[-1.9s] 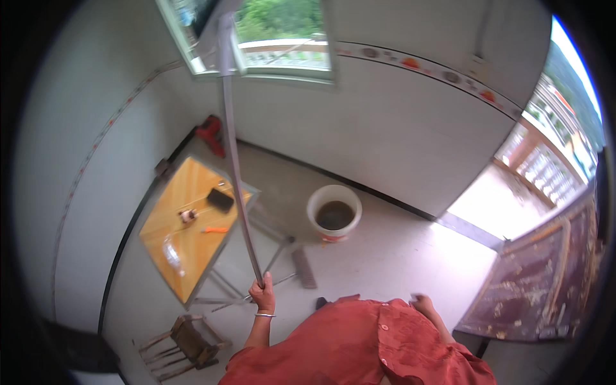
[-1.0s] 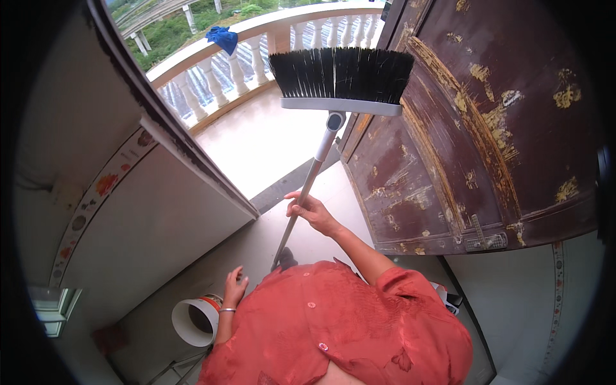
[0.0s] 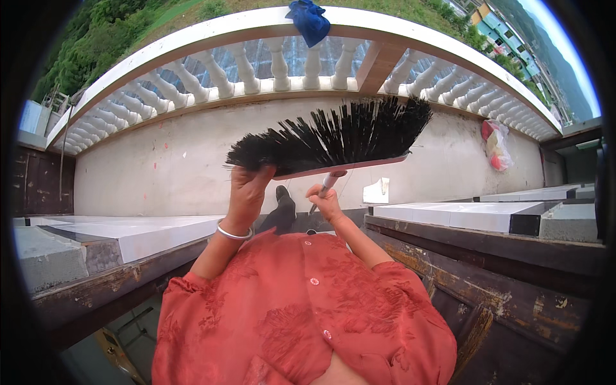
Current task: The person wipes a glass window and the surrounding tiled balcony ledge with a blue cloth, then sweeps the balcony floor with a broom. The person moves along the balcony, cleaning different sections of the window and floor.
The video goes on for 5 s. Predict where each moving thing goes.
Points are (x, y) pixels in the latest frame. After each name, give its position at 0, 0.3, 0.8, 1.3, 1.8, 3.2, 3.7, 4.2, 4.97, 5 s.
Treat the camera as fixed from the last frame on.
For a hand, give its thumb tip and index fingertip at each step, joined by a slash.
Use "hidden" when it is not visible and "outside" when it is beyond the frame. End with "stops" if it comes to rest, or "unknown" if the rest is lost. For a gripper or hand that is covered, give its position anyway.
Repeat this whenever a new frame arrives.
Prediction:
broom with black bristles and metal handle: (326, 186) (306, 125) (229, 86) (152, 103) (109, 136) (69, 167) (64, 166) (52, 168) (43, 180) (43, 181)
left hand: (269, 167)/(267, 150) (236, 97)/(238, 88) (151, 93)/(156, 95) (130, 147)/(139, 154) (99, 144)/(107, 141) (59, 182)/(61, 179) (60, 173)/(62, 171) (49, 173)/(51, 171) (41, 184)/(42, 182) (41, 184)/(42, 182)
right hand: (311, 197)/(307, 196) (308, 158)/(306, 157) (260, 109)/(259, 111) (163, 96)/(166, 97) (110, 130)/(112, 132) (77, 153)/(78, 158) (75, 149)/(77, 153) (72, 140)/(66, 141) (73, 132)/(72, 132) (73, 132)/(73, 133)

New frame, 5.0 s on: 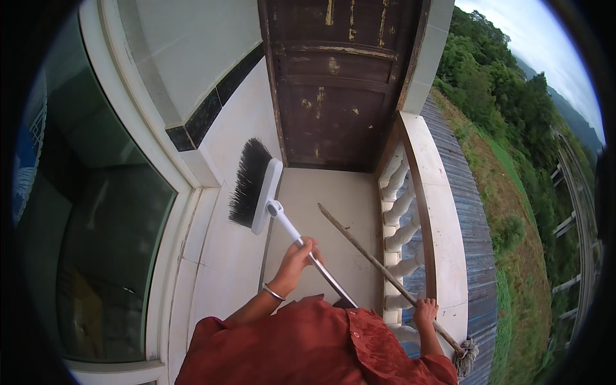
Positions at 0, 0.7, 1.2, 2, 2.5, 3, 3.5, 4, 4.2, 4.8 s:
broom with black bristles and metal handle: (315, 262) (341, 109) (323, 63) (314, 33) (324, 33) (322, 34) (319, 35) (321, 33) (309, 36) (318, 31)
gray string mop with wooden handle: (397, 283) (402, 182) stops
left hand: (307, 243)/(315, 247) (325, 88)/(328, 98) (309, 51)/(320, 64) (296, 33)/(300, 35) (309, 32)/(315, 34) (305, 32)/(311, 36) (304, 32)/(308, 38) (306, 29)/(312, 35) (292, 34)/(298, 39) (298, 30)/(306, 35)
right hand: (417, 309)/(417, 303) (354, 152)/(355, 132) (332, 55)/(327, 66) (329, 25)/(324, 34) (346, 26)/(340, 35) (341, 28)/(335, 36) (339, 27)/(335, 37) (347, 24)/(341, 35) (328, 24)/(322, 34) (345, 22)/(338, 31)

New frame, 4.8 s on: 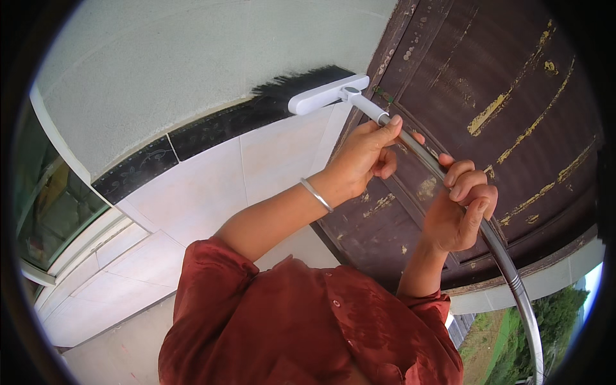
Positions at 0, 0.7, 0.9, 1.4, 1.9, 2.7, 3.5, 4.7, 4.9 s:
broom with black bristles and metal handle: (424, 156) (375, 148) (418, 140) (393, 103) (277, 118) (53, 113) (116, 88) (368, 43) (323, 46)
left hand: (393, 112)/(402, 134) (300, 140)/(317, 154) (369, 115)/(384, 128) (333, 85)/(357, 97) (184, 145)/(239, 158) unknown
right hand: (492, 204)/(461, 201) (481, 153)/(447, 170) (520, 174)/(488, 184) (500, 106)/(470, 132) (490, 44)/(454, 91) unknown

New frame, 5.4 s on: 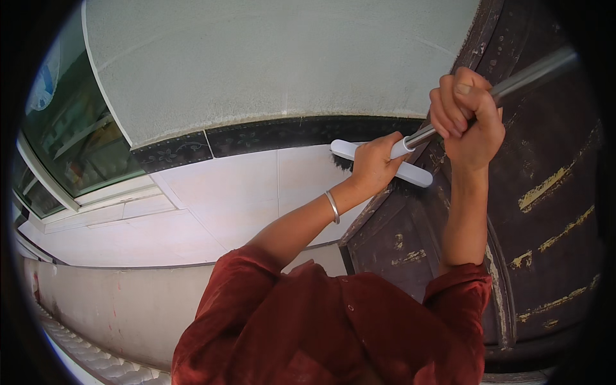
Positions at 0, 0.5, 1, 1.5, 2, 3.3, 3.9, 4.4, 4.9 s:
broom with black bristles and metal handle: (425, 133) (431, 105) (458, 128) (405, 145) (128, 101) (56, 158) (91, 140) (197, 107) (380, 103)
left hand: (405, 149)/(398, 142) (397, 112)/(397, 110) (438, 143)/(431, 141) (351, 153)/(354, 148) (148, 93)/(143, 98) (90, 142)/(94, 155) (135, 132)/(135, 151) (206, 97)/(206, 113) (333, 115)/(333, 113)
right hand: (463, 86)/(474, 113) (491, 86)/(495, 110) (483, 95)/(492, 116) (487, 127)/(476, 140) (98, 16)/(142, 67) unknown

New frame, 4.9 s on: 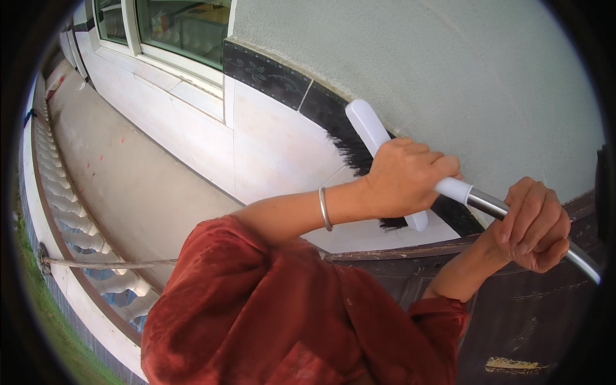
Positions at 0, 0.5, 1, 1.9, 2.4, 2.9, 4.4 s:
broom with black bristles and metal handle: (491, 205) (434, 183) (363, 181) (368, 200) (359, 205) (331, 178) outside
left hand: (439, 172)/(441, 170) (420, 204)/(415, 186) (284, 133)/(281, 104) (316, 113)/(318, 92) (315, 149)/(329, 145) (248, 172)/(246, 174) (248, 190)/(250, 190)
right hand: (559, 243)/(535, 240) (474, 146)/(481, 177) (332, 169)/(337, 184) (345, 187)/(346, 202) (341, 194)/(343, 207) (306, 176)/(313, 187) unknown

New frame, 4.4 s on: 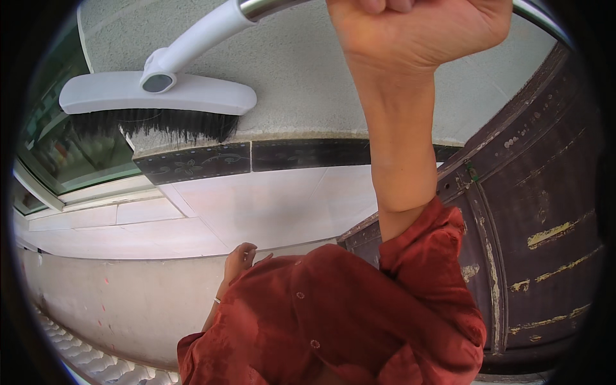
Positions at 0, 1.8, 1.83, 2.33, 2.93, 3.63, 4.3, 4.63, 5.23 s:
broom with black bristles and metal handle: (260, 8) (505, 110) (506, 112) (525, 165) (480, 124) (466, 118) (352, 210) (230, 226) (128, 272)
left hand: (252, 250)/(252, 248) (381, 129)/(395, 102) (386, 131)/(398, 104) (466, 170)/(473, 153) (413, 159)/(416, 139) (391, 152)/(394, 130) (239, 277)/(227, 263) (249, 324)/(243, 324) (234, 324)/(233, 324)

